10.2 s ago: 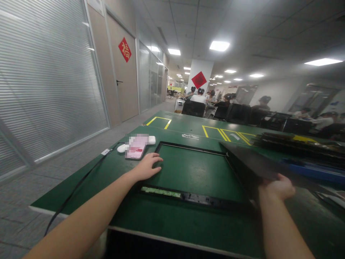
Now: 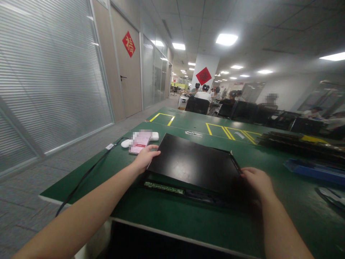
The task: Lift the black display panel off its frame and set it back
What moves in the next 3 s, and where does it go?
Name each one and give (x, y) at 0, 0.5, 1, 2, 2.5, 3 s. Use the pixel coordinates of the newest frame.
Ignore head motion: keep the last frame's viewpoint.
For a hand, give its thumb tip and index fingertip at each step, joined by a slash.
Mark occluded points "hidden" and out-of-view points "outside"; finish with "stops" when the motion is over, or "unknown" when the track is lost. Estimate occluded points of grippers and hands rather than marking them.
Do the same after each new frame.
left hand: (162, 153)/(160, 147) (163, 153)/(161, 148) (163, 154)/(162, 149) (160, 158)/(160, 156) stops

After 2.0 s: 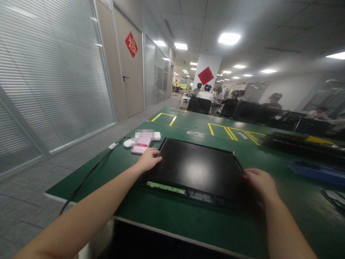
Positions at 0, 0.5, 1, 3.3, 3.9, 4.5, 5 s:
left hand: (162, 158)/(162, 156) (161, 159)/(161, 156) (161, 159)/(161, 156) (164, 182)/(173, 169) (158, 157)/(163, 158) stops

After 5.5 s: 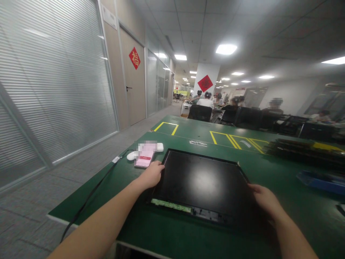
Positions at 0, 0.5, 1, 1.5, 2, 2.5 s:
left hand: (159, 171)/(165, 170) (158, 170)/(166, 169) (159, 171)/(167, 161) (165, 166)/(166, 158) (169, 169)/(166, 159) (170, 168)/(170, 157)

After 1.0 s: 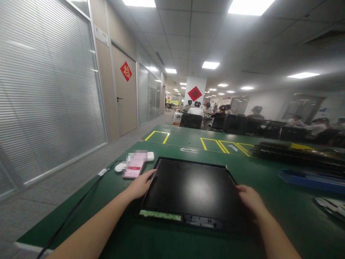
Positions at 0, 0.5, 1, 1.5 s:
left hand: (149, 181)/(157, 171) (155, 176)/(156, 168) (159, 178)/(157, 168) (160, 178)/(161, 166)

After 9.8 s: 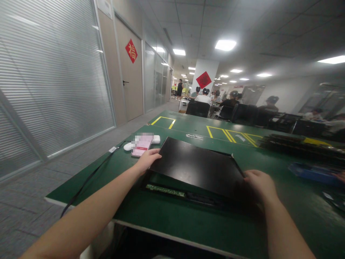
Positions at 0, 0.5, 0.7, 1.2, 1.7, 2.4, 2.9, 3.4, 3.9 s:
left hand: (163, 157)/(167, 153) (166, 156)/(166, 151) (166, 156)/(166, 151) (164, 156)/(165, 152) (164, 156)/(163, 151) (164, 156)/(163, 151) (163, 159)/(162, 156) (160, 159)/(161, 160) (157, 159)/(161, 160)

